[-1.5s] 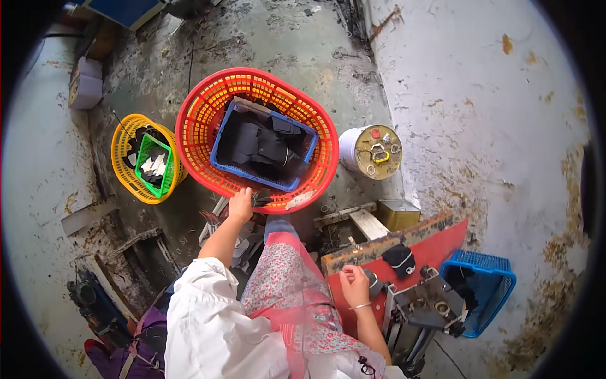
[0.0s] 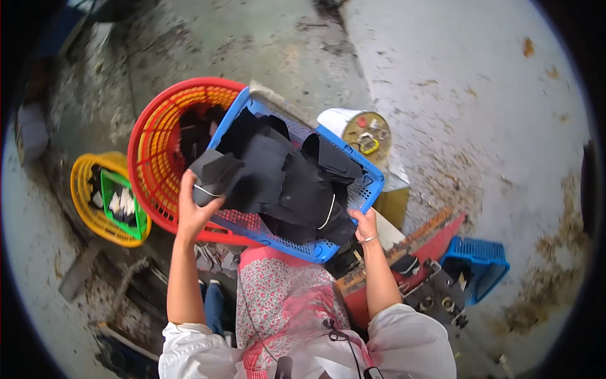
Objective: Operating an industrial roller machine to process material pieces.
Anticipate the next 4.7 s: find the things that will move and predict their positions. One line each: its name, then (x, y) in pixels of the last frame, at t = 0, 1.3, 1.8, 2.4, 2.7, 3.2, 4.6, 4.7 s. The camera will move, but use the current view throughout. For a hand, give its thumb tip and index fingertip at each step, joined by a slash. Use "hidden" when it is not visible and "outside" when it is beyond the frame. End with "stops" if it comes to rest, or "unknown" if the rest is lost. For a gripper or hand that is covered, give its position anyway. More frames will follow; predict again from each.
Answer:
blue plastic basket of large black pieces: (287, 175) (381, 144) stops
large red oval basket: (194, 156) (228, 163) (263, 175) (287, 28) (299, 53) (309, 62) stops
large yellow basket of brown pieces: hidden hidden (180, 153) (180, 153) (190, 142) (198, 146) (168, 177) (179, 181)
banded bundle of dark gray pieces: (214, 177) (185, 214) (118, 236) (195, 216) (207, 214) (189, 218) (122, 211) (157, 217)
left hand: (220, 199)/(203, 175) (192, 219)/(188, 215) (120, 252)/(123, 227) (206, 221)/(201, 218) (217, 220)/(212, 219) (200, 218)/(197, 217) (129, 223)/(117, 216) (164, 232)/(155, 227)
right hand: (350, 212)/(350, 202) (299, 200)/(300, 195) (397, 224)/(390, 206) (358, 60)/(359, 60) (357, 98)/(357, 94) (302, 135)/(309, 132) (227, 225)/(237, 217) (229, 224)/(239, 215)

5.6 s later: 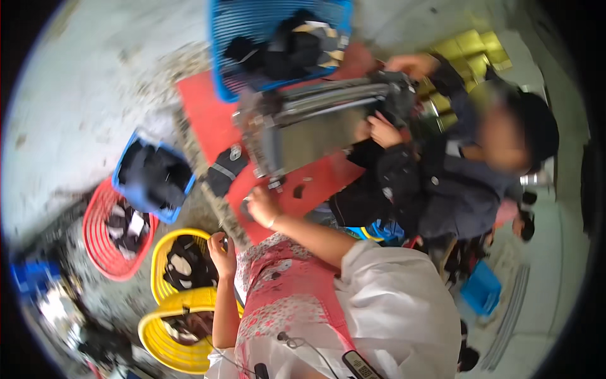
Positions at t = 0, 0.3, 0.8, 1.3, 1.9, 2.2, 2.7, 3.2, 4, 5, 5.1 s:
stack of black cut pieces: (249, 206) (245, 204) (296, 209) (328, 171) (298, 188) (282, 200) (269, 217) (284, 199) (304, 158) stops
left hand: (230, 241)/(223, 236) (237, 219)/(227, 213) (284, 219)/(283, 199) (319, 190)/(308, 161) (296, 206)/(265, 173) (279, 202)/(254, 182) (260, 217)/(250, 202) (279, 197)/(266, 183) (297, 164)/(284, 154) (298, 163)/(294, 158) (297, 163)/(293, 158)
right hand: (251, 202)/(252, 202) (239, 209)/(239, 209) (297, 195)/(296, 195) (313, 187)/(314, 185) (293, 190)/(284, 189) (283, 205)/(278, 203) (250, 191)/(254, 192) (298, 191)/(287, 193) (317, 159)/(321, 153) (313, 153)/(312, 153) (312, 145)/(311, 147)

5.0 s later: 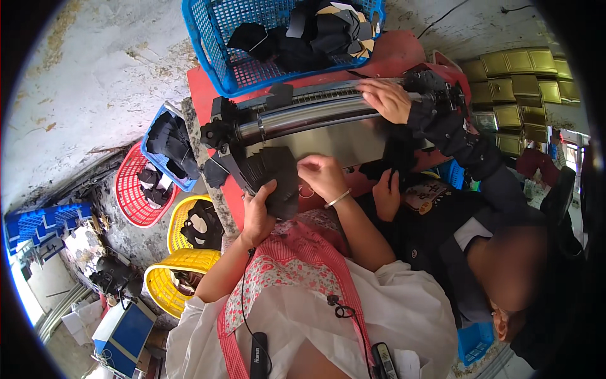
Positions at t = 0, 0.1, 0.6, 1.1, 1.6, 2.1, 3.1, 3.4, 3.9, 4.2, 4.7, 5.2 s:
left hand: (274, 181)/(276, 173) (273, 181)/(275, 172) (275, 177)/(279, 170) (276, 176)/(279, 170) (275, 173)/(279, 167) (278, 174)/(279, 166) (281, 172)/(284, 167) (280, 171)/(282, 165) (278, 167)/(279, 166) (287, 180)/(288, 173) stops
right hand: (300, 169)/(301, 168) (301, 159)/(302, 160) (300, 153)/(301, 155) (297, 151)/(302, 154) (301, 143)/(305, 146) (299, 153)/(306, 153) (292, 163)/(300, 158) (300, 147)/(308, 147) (290, 166)/(300, 154) (292, 177)/(297, 170) (298, 149)/(302, 153) (297, 151)/(304, 152)

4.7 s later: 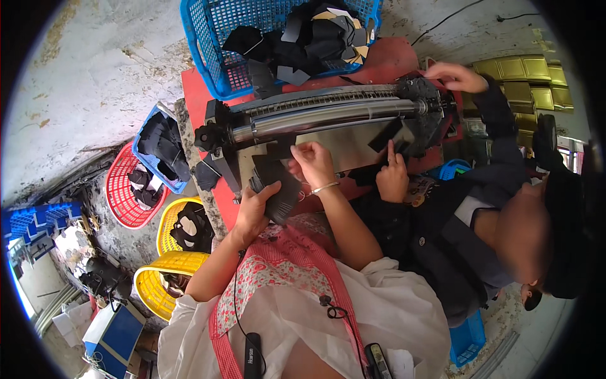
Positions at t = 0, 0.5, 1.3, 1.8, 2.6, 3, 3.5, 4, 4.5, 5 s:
right hand: (289, 153)/(294, 157) (289, 155)/(296, 157) (287, 163)/(296, 167) (291, 157)/(298, 160) (300, 146)/(308, 148) (290, 167)/(293, 164) (288, 174)/(295, 170) (287, 167)/(294, 166) (299, 144)/(304, 152) (281, 175)/(286, 172)

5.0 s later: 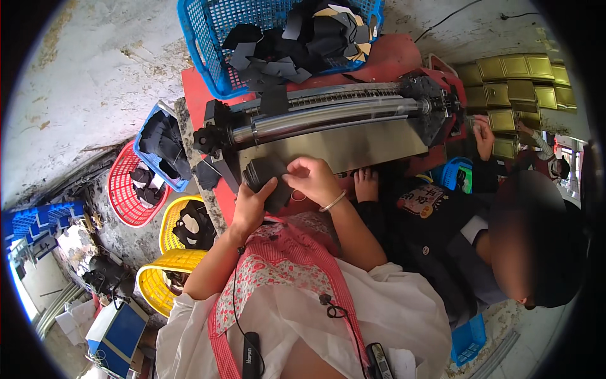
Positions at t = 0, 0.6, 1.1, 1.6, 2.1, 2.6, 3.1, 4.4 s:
right hand: (283, 175)/(288, 172) (296, 165)/(298, 166) (298, 164)/(300, 166) (291, 167)/(296, 169) (292, 167)/(295, 168) (296, 167)/(290, 170) (297, 166)/(296, 168) (296, 162)/(298, 164)

